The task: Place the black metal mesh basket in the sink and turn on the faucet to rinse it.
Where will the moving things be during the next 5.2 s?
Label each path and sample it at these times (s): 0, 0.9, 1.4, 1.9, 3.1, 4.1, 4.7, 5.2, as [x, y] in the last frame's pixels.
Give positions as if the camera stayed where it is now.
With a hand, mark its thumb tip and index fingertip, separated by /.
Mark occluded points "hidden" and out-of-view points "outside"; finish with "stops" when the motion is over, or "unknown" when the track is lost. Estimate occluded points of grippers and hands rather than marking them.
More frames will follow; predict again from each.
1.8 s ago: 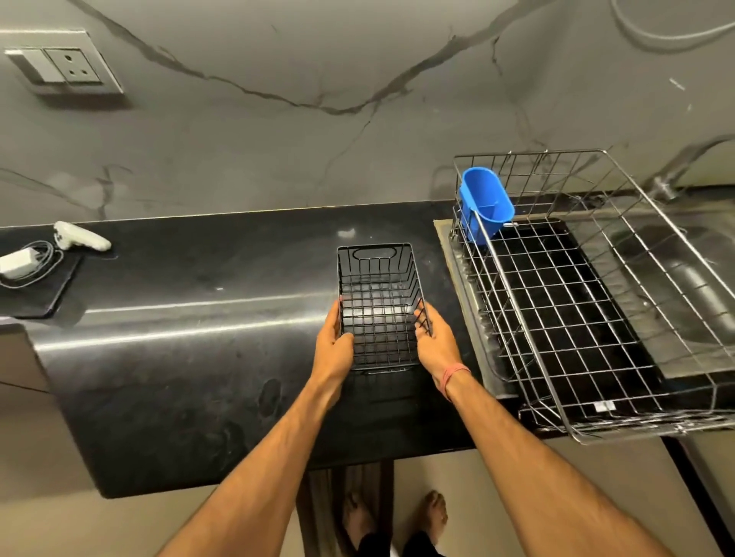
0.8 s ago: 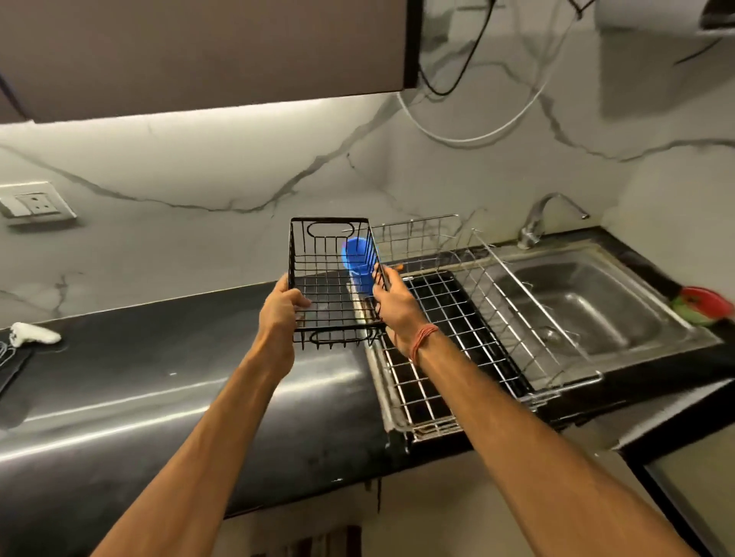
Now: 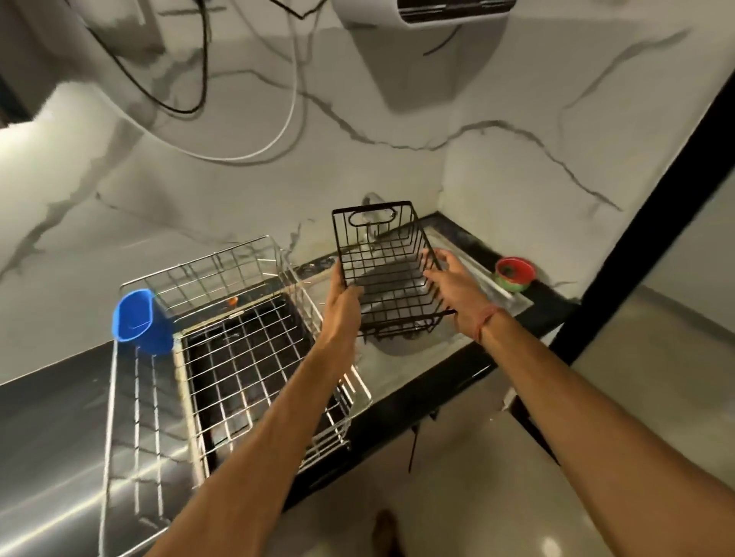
black wire mesh basket: [388, 271] [419, 276] [412, 307] stops
left hand: [362, 292]/[347, 258] [410, 299]/[393, 281] [406, 333]/[390, 318] [413, 325]/[383, 320] [363, 248]/[368, 240] [379, 285]/[371, 275] [392, 318]/[386, 306] [390, 318]/[386, 307]
right hand: [424, 270]/[423, 253] [446, 279]/[436, 266] [441, 308]/[427, 295] [433, 312]/[424, 291] [406, 242]/[394, 231] [416, 275]/[403, 268] [417, 310]/[402, 295] [395, 329]/[382, 304]

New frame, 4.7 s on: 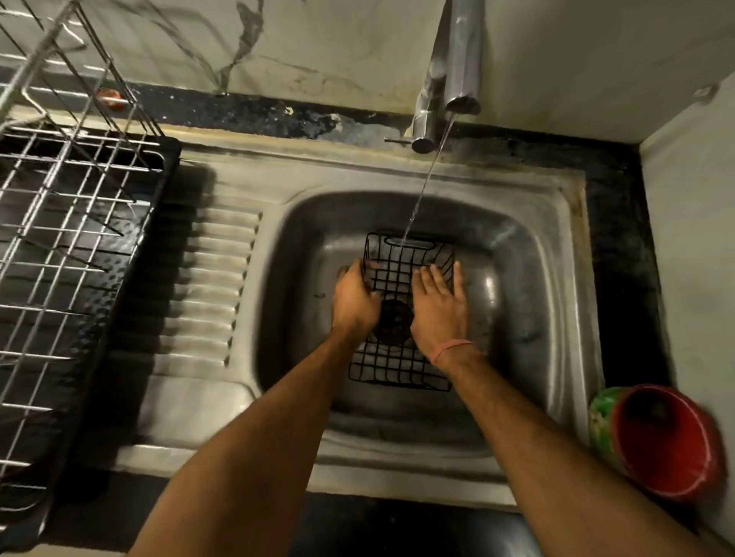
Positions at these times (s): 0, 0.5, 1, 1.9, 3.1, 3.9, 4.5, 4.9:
black wire mesh basket: [404, 310] [406, 306] [407, 304] [407, 307] [409, 308] [409, 313] [435, 290] [424, 287]
left hand: [369, 294]/[376, 268] [370, 289]/[378, 267] [370, 292]/[378, 269] [371, 295]/[379, 269] [371, 314]/[350, 282] [394, 238]/[377, 254] [369, 248]/[371, 269] [352, 260]/[362, 276]
right hand: [420, 308]/[417, 265] [365, 308]/[373, 259] [379, 300]/[400, 261] [364, 316]/[373, 263] [390, 286]/[403, 255] [378, 309]/[385, 268] [378, 279]/[389, 258] [374, 295]/[384, 266]

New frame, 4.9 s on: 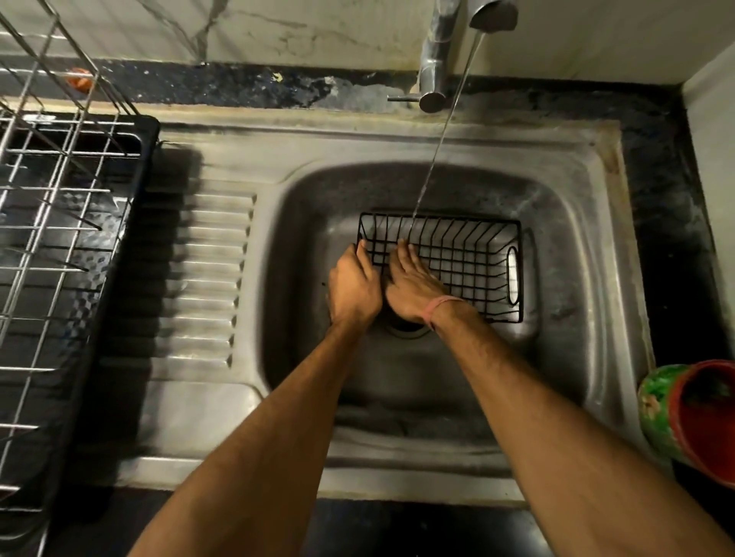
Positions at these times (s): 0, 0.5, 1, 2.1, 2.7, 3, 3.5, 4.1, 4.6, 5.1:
black wire mesh basket: [441, 266] [427, 259] [424, 258] [415, 266] [415, 266] [416, 267] [417, 278] stops
left hand: [359, 242]/[371, 259] [344, 246]/[354, 264] [341, 246]/[352, 264] [365, 226]/[356, 234] [361, 226]/[355, 231] [354, 233]/[351, 238] [356, 259]/[351, 255] [384, 254]/[379, 257] [370, 269]/[369, 274] [376, 282]/[360, 285]
right hand: [385, 279]/[394, 246] [401, 271]/[413, 238] [402, 268]/[419, 236] [385, 287]/[409, 241] [392, 281]/[411, 242] [380, 288]/[402, 243] [376, 308]/[404, 245] [393, 305]/[421, 242] [378, 273]/[395, 241] [372, 282]/[385, 240]

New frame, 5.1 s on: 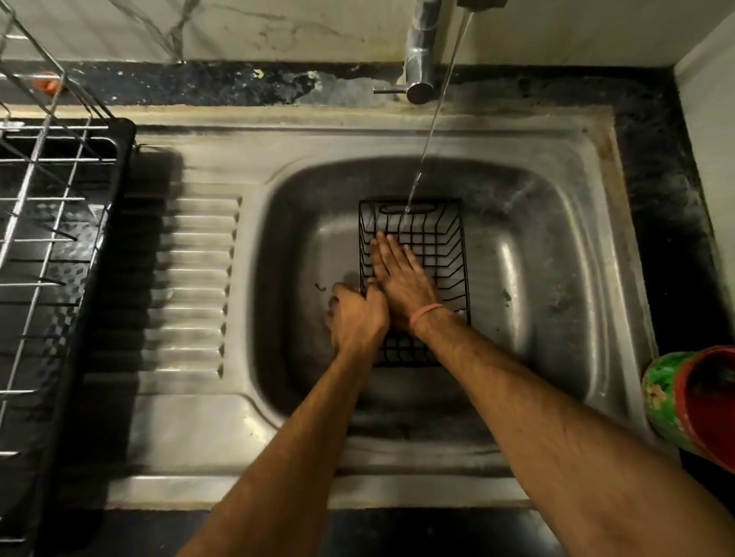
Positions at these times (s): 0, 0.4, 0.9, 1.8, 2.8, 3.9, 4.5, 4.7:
black wire mesh basket: [413, 281] [412, 284] [411, 283] [400, 281] [406, 285] [421, 279] [426, 268] [426, 259]
left hand: [371, 281]/[355, 286] [368, 255]/[363, 231] [367, 258]/[365, 231] [352, 261]/[349, 239] [364, 274]/[326, 216] [350, 244]/[348, 240] [352, 253]/[348, 249] [356, 260]/[351, 257]
right hand: [367, 282]/[378, 238] [375, 279]/[401, 234] [384, 273]/[412, 235] [370, 281]/[378, 235] [378, 277]/[392, 233] [369, 269]/[384, 232] [389, 281]/[400, 243] [364, 270]/[384, 242]

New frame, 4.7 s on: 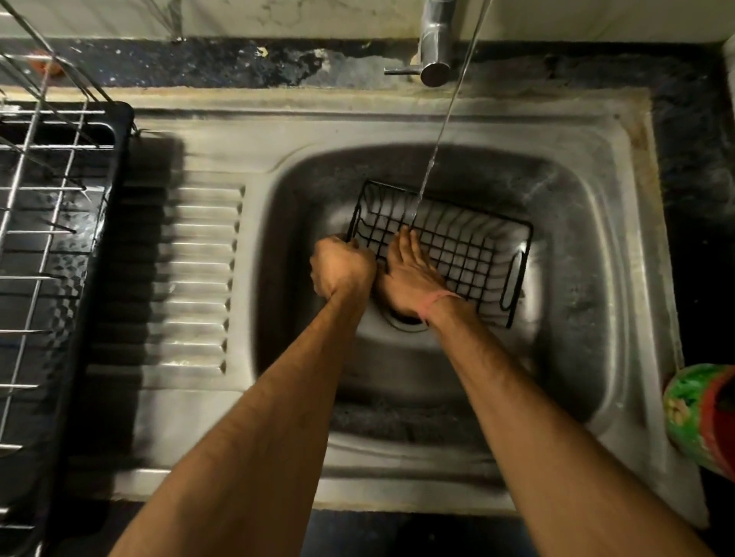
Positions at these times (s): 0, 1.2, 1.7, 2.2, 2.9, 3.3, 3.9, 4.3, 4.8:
black wire mesh basket: [436, 253] [429, 249] [428, 251] [422, 249] [418, 262] [417, 263] [412, 278] [417, 279] [409, 276]
left hand: [363, 252]/[358, 248] [358, 262]/[346, 237] [360, 269]/[343, 241] [357, 277]/[337, 248] [350, 273]/[359, 208] [386, 265]/[362, 208] [361, 279]/[360, 268] [354, 284]/[356, 275] [349, 292]/[353, 287]
right hand: [371, 263]/[393, 233] [410, 267]/[440, 226] [395, 276]/[412, 232] [382, 279]/[407, 230] [398, 286]/[428, 221] [394, 291]/[421, 219] [362, 294]/[392, 242] [376, 283]/[390, 239] [378, 269]/[400, 226]

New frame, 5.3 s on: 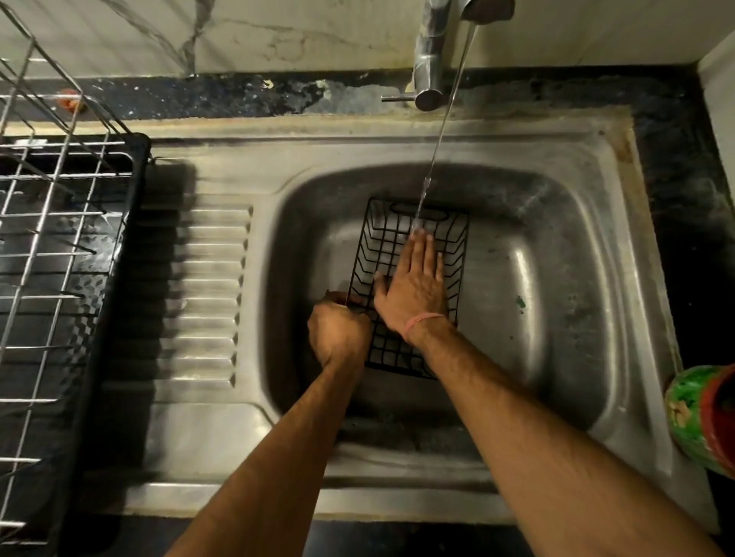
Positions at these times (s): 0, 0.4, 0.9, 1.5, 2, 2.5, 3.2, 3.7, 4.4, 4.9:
black wire mesh basket: [408, 285] [406, 286] [407, 288] [411, 289] [409, 289] [412, 290] [417, 300] [420, 289] [445, 273] [438, 262]
left hand: [357, 312]/[354, 307] [364, 319]/[356, 305] [371, 278]/[337, 250] [372, 279]/[361, 237] [368, 281]/[349, 236] [370, 278]/[351, 211] [356, 249]/[359, 225] [347, 267]/[341, 242] [371, 263]/[371, 235] [366, 268]/[362, 234]
right hand: [380, 272]/[415, 237] [374, 277]/[411, 239] [375, 273]/[415, 233] [381, 275]/[414, 235] [369, 303]/[370, 248] [384, 288]/[386, 244] [386, 277]/[403, 238] [391, 286]/[387, 243] [376, 283]/[366, 235] [370, 291]/[387, 248]

